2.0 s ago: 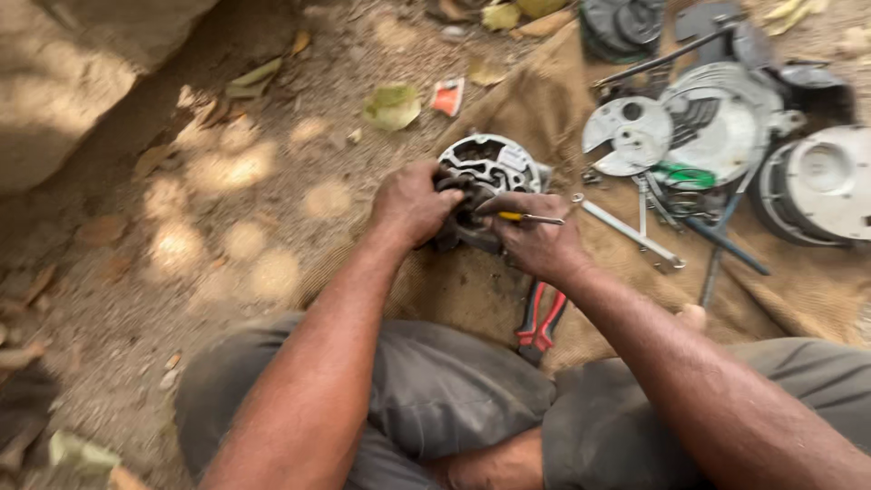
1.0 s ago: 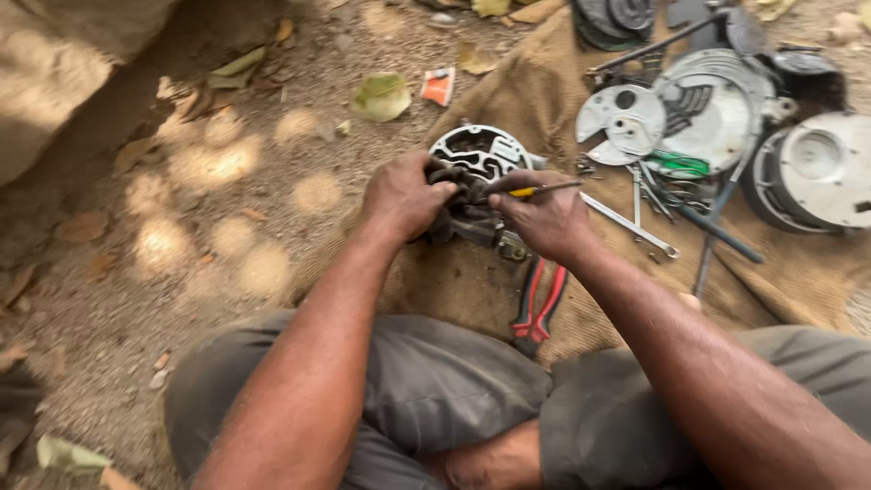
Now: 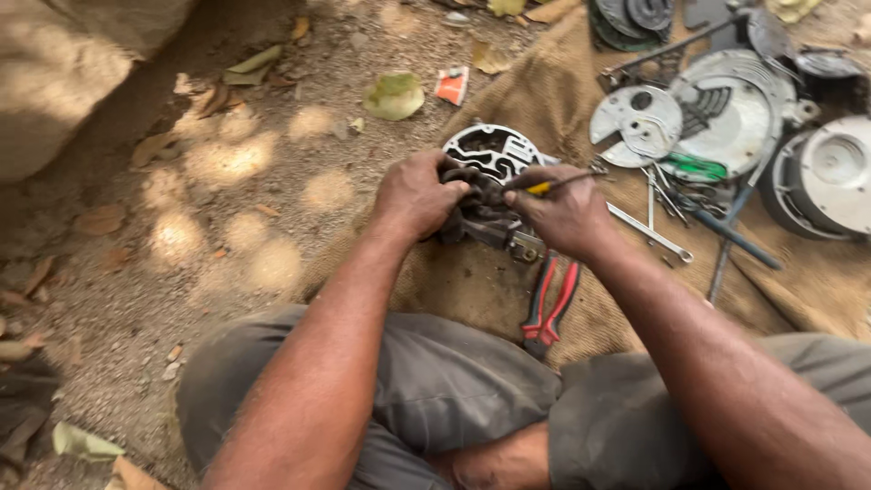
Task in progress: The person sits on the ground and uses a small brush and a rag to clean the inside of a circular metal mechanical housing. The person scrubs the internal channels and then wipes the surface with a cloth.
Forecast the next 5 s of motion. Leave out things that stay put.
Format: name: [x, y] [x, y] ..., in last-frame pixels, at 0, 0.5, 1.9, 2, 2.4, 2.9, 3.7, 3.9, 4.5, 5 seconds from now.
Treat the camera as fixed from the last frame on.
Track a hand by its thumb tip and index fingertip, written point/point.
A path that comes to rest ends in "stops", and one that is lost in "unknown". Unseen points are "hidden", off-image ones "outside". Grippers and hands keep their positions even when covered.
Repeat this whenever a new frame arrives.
small yellow-handled brush: [547, 186] [517, 205] [533, 188] [548, 181] [535, 190] [528, 184] [549, 167] [529, 179] [531, 178] [535, 174]
right hand: [501, 204]/[502, 196] [499, 209]/[496, 200] [505, 206]/[503, 206] [505, 199]/[506, 201] [508, 201]/[504, 200] [510, 201]/[505, 197] [510, 188]/[511, 190] stops

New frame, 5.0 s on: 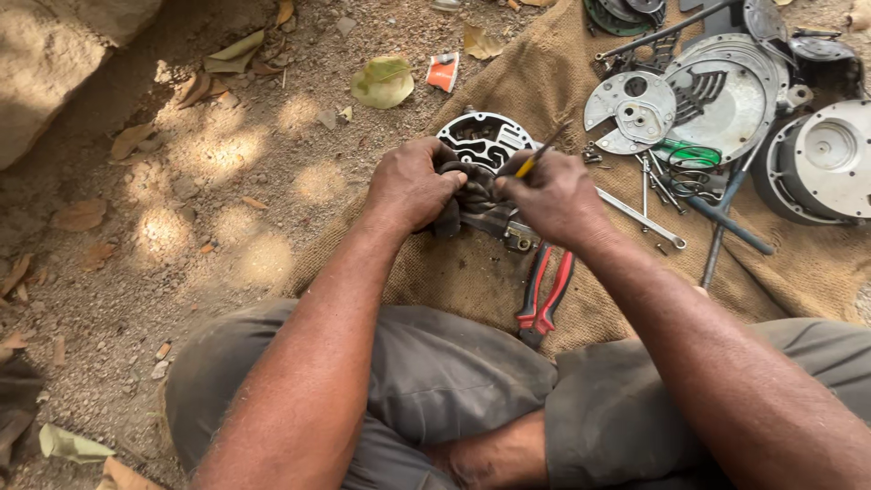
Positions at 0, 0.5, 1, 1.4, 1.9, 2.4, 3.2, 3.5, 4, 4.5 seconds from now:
small yellow-handled brush: [531, 162] [533, 158] [528, 161] [539, 156] [531, 165] [555, 163] [554, 165] [528, 188] [540, 177] [541, 184]
dark dirty rag: [471, 195] [474, 193] [471, 195] [475, 194] [470, 197] [465, 193] [424, 174] [416, 170] stops
left hand: [465, 179]/[454, 164] [463, 180]/[450, 165] [465, 182]/[450, 167] [466, 181]/[451, 167] [458, 172]/[447, 167] [439, 148]/[440, 153] [439, 193]/[417, 175] [450, 222]/[415, 178] [450, 217]/[414, 182] [461, 222]/[416, 173]
right hand: [505, 181]/[506, 189] [502, 175]/[504, 180] [498, 182]/[506, 181] [507, 178]/[506, 181] [497, 182]/[491, 182] [511, 178]/[508, 177] [524, 184]/[520, 188] [500, 193]/[493, 192] [500, 196]/[492, 191] [507, 195]/[498, 193]

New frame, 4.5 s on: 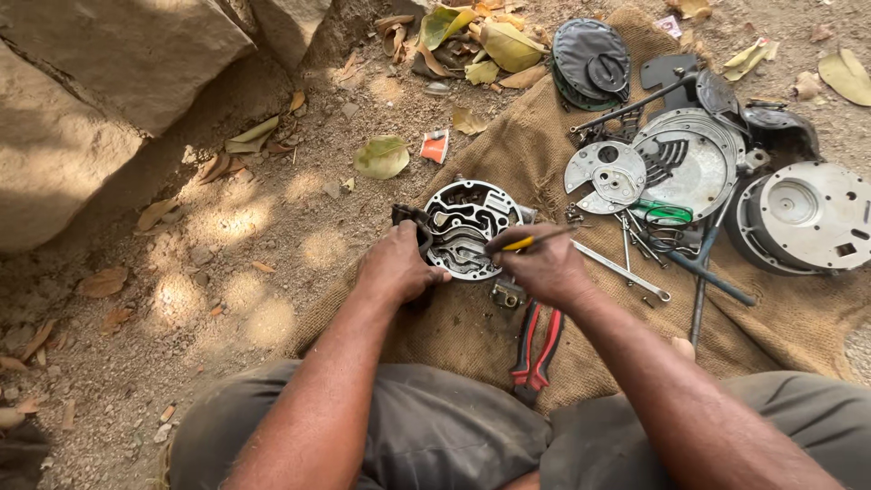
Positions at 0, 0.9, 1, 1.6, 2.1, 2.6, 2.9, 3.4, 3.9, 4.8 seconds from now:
small yellow-handled brush: [525, 242] [513, 247] [509, 238] [497, 219] [488, 214] [528, 237] [538, 231] [538, 218] [537, 228] [541, 226]
right hand: [494, 252]/[486, 251] [484, 259]/[471, 249] [481, 253]/[475, 247] [471, 241]/[474, 237] [456, 248]/[456, 235] [494, 261]/[489, 259] [502, 254]/[500, 249] [513, 247]/[511, 238] [505, 252]/[506, 246] [507, 246]/[503, 243]

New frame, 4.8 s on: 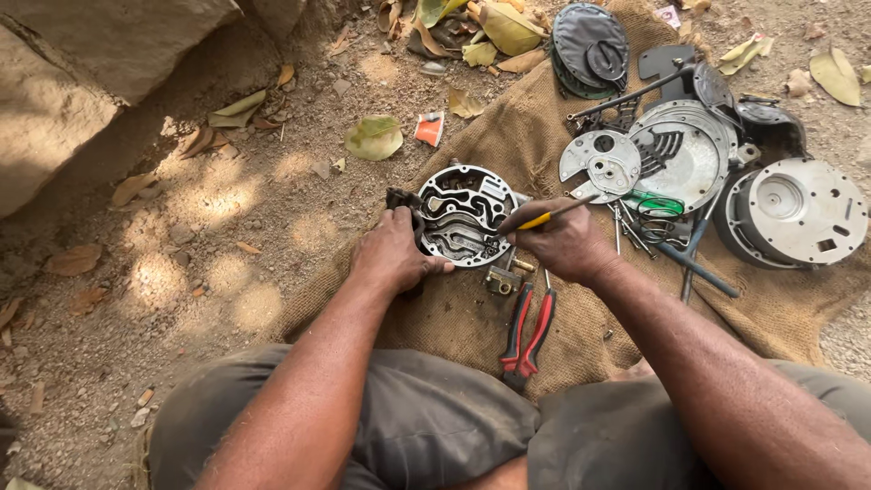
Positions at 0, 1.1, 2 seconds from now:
small yellow-handled brush: [542, 218] [522, 197] [542, 196]

